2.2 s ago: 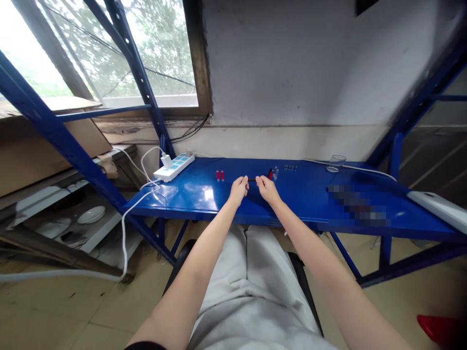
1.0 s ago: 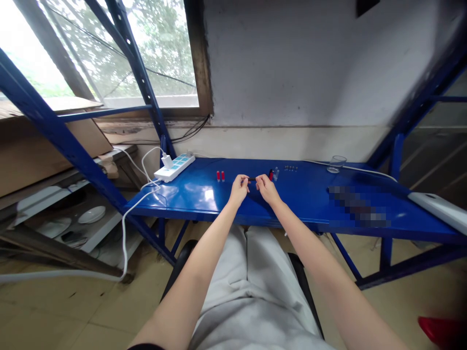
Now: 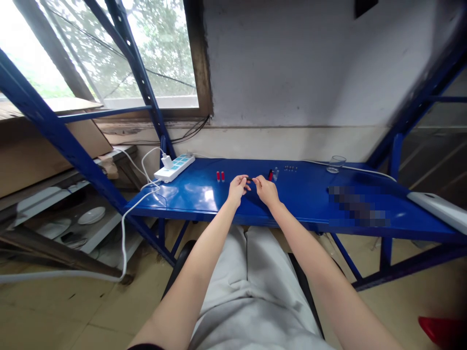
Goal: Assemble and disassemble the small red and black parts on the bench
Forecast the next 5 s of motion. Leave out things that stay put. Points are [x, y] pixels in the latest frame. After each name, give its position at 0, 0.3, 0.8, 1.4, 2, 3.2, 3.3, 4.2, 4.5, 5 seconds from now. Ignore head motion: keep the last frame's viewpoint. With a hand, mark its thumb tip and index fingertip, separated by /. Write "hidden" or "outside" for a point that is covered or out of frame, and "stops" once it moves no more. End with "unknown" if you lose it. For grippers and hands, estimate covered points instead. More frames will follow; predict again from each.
small black sleeve: [248, 180] [248, 179] [248, 179] [248, 178] [243, 176] [241, 180] [241, 182] [254, 180] [267, 179] [270, 180]
small clear and metal plug: [252, 180] [252, 179] [252, 179] [256, 178] [254, 177] [264, 178] [273, 178] [277, 180] stops
left hand: [246, 178]/[248, 177] [246, 177]/[248, 177] [245, 176]/[246, 178] [248, 175]/[248, 176] [248, 177]/[248, 177] [249, 179]/[247, 181] [250, 179]/[247, 181] [262, 181]/[258, 183] [272, 181]/[270, 181] [273, 183]/[271, 183]
right hand: [255, 179]/[253, 182] [255, 179]/[253, 182] [255, 179]/[254, 182] [260, 177]/[258, 183] [258, 179]/[256, 180] [265, 183]/[267, 185] [271, 184]/[274, 185] [276, 182]/[278, 184] stops

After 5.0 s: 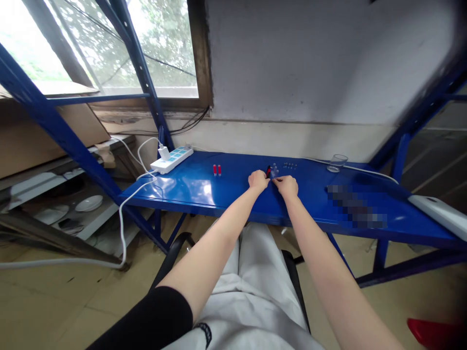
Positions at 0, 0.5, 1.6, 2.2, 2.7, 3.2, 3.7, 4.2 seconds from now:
small red sleeve: [220, 169] [220, 169] hidden [219, 169] [246, 163] [246, 175] [239, 175] [237, 175]
small clear and metal plug: [220, 174] [220, 174] hidden [219, 174] [252, 164] [249, 176] [245, 174] [241, 176]
left hand: [270, 180]/[268, 180] [271, 180]/[267, 180] [222, 172]/[224, 165] [219, 169]/[220, 171] [245, 163]/[246, 162] [244, 175]/[244, 174] [237, 170]/[238, 172] [236, 169]/[235, 171]
right hand: [274, 180]/[275, 180] [274, 180]/[275, 180] [282, 173]/[283, 172] [280, 175]/[281, 174] [261, 166]/[262, 174] [251, 171]/[252, 180] [250, 171]/[250, 179] [243, 178]/[240, 176]

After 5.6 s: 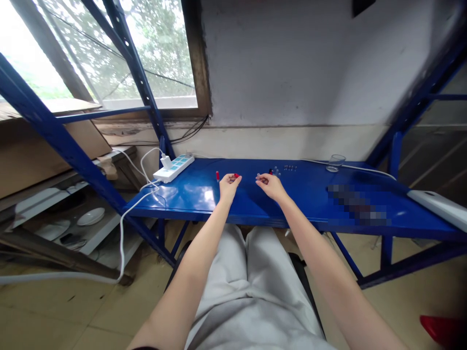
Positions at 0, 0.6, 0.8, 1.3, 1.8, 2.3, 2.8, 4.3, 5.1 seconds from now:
small red sleeve: [236, 176] [268, 182] stops
small clear and metal plug: [258, 176] [279, 182] stops
small red sleeve: [217, 175] [217, 175] [217, 175] [217, 175] [217, 175] [217, 175] hidden [233, 178] [235, 179]
small clear and metal plug: [217, 180] [217, 180] [217, 180] [217, 180] [217, 180] [217, 180] [217, 180] [238, 179] [239, 181]
left hand: [242, 177]/[239, 176] [270, 184]/[268, 183] [272, 183]/[270, 182] [273, 184]/[271, 184] [273, 184]/[270, 185] [260, 174]/[256, 175] [224, 164]/[220, 162] [228, 174]/[235, 179] [230, 174]/[236, 180]
right hand: [258, 181]/[256, 179] [279, 185]/[280, 186] [279, 184]/[280, 185] [278, 185]/[279, 186] [277, 185]/[279, 185] [278, 185]/[279, 186] [285, 179]/[285, 181] [243, 178]/[244, 184] [241, 180]/[241, 184]

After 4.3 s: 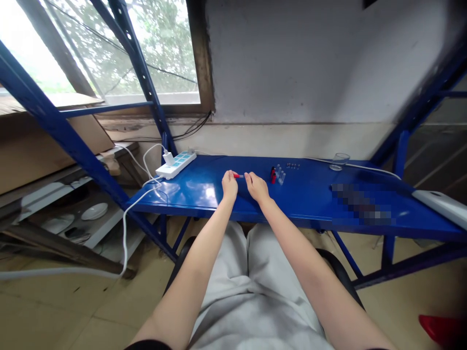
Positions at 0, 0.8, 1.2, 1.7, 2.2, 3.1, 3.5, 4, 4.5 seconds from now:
small red sleeve: [236, 175] [238, 176] [236, 175] [235, 173] [233, 174] [244, 181] stops
small clear and metal plug: [241, 176] [242, 178] [241, 176] [242, 176] [245, 174] [250, 178] stops
left hand: [230, 171]/[237, 176] [233, 171]/[239, 177] [230, 171]/[236, 176] [238, 170]/[238, 172] [238, 173]/[238, 174] [243, 183]/[243, 181] [235, 180]/[238, 175] [235, 181]/[238, 176] [244, 181]/[246, 176]
right hand: [246, 175]/[246, 181] [244, 177]/[243, 181] [245, 177]/[243, 177] [245, 179]/[242, 177] [249, 177]/[247, 177] [249, 183]/[250, 182] [254, 179]/[254, 175] [255, 180]/[254, 178] [251, 183]/[252, 182]

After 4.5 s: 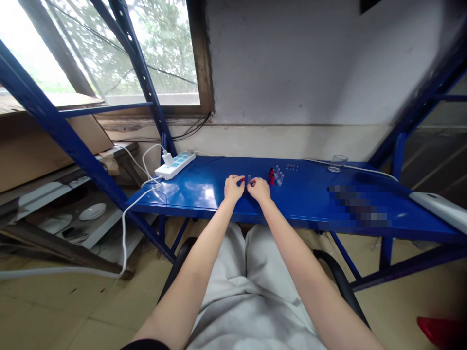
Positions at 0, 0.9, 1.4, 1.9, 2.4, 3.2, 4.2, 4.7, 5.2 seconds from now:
small red sleeve: [242, 180] [244, 177] [243, 177] [245, 178] [246, 180] [236, 172] [222, 173] stops
small clear and metal plug: [249, 180] [247, 181] [247, 181] [247, 183] [243, 180] [238, 177] hidden hidden [222, 176]
left hand: [242, 182]/[245, 177] [238, 175]/[239, 173] [238, 174]/[238, 173] [244, 177]/[247, 172] [246, 180]/[245, 179] [239, 176]/[238, 179] [222, 178]/[221, 179] [240, 178]/[240, 183] [270, 187]/[275, 174]
right hand: [250, 184]/[250, 183] [248, 185]/[248, 186] [248, 185]/[248, 186] [248, 184]/[249, 186] [247, 182]/[247, 185] [247, 183]/[245, 182] [248, 181]/[245, 183] [274, 166]/[270, 166] [287, 182]/[285, 180]

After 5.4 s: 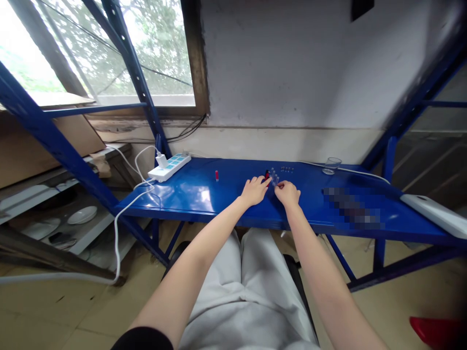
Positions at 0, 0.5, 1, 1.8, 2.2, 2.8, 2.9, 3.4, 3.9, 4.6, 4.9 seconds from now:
small red sleeve: [267, 183] [266, 183] [263, 186] [258, 181] [260, 182] [260, 180] [261, 179] [264, 182] [260, 181] [259, 183] [243, 172]
small clear and metal plug: [276, 185] [275, 185] [274, 185] [269, 183] [264, 186] [264, 186] [265, 185] [266, 187] [264, 186] [262, 186] [244, 177]
left hand: [267, 188]/[272, 178] [265, 185]/[267, 183] [260, 185]/[259, 187] [254, 182]/[254, 183] [254, 182]/[254, 183] [254, 183]/[258, 176] [254, 184]/[259, 174] [256, 188]/[264, 177] [255, 182]/[256, 174] [255, 181]/[258, 181] [242, 170]/[243, 170]
right hand: [278, 187]/[277, 186] [276, 187]/[277, 186] [275, 188]/[276, 187] [271, 187]/[271, 188] [267, 189]/[268, 189] [266, 189]/[267, 189] [266, 189]/[267, 188] [265, 188]/[266, 188] [263, 187]/[264, 188] [259, 188]/[260, 186] [258, 188]/[256, 186]

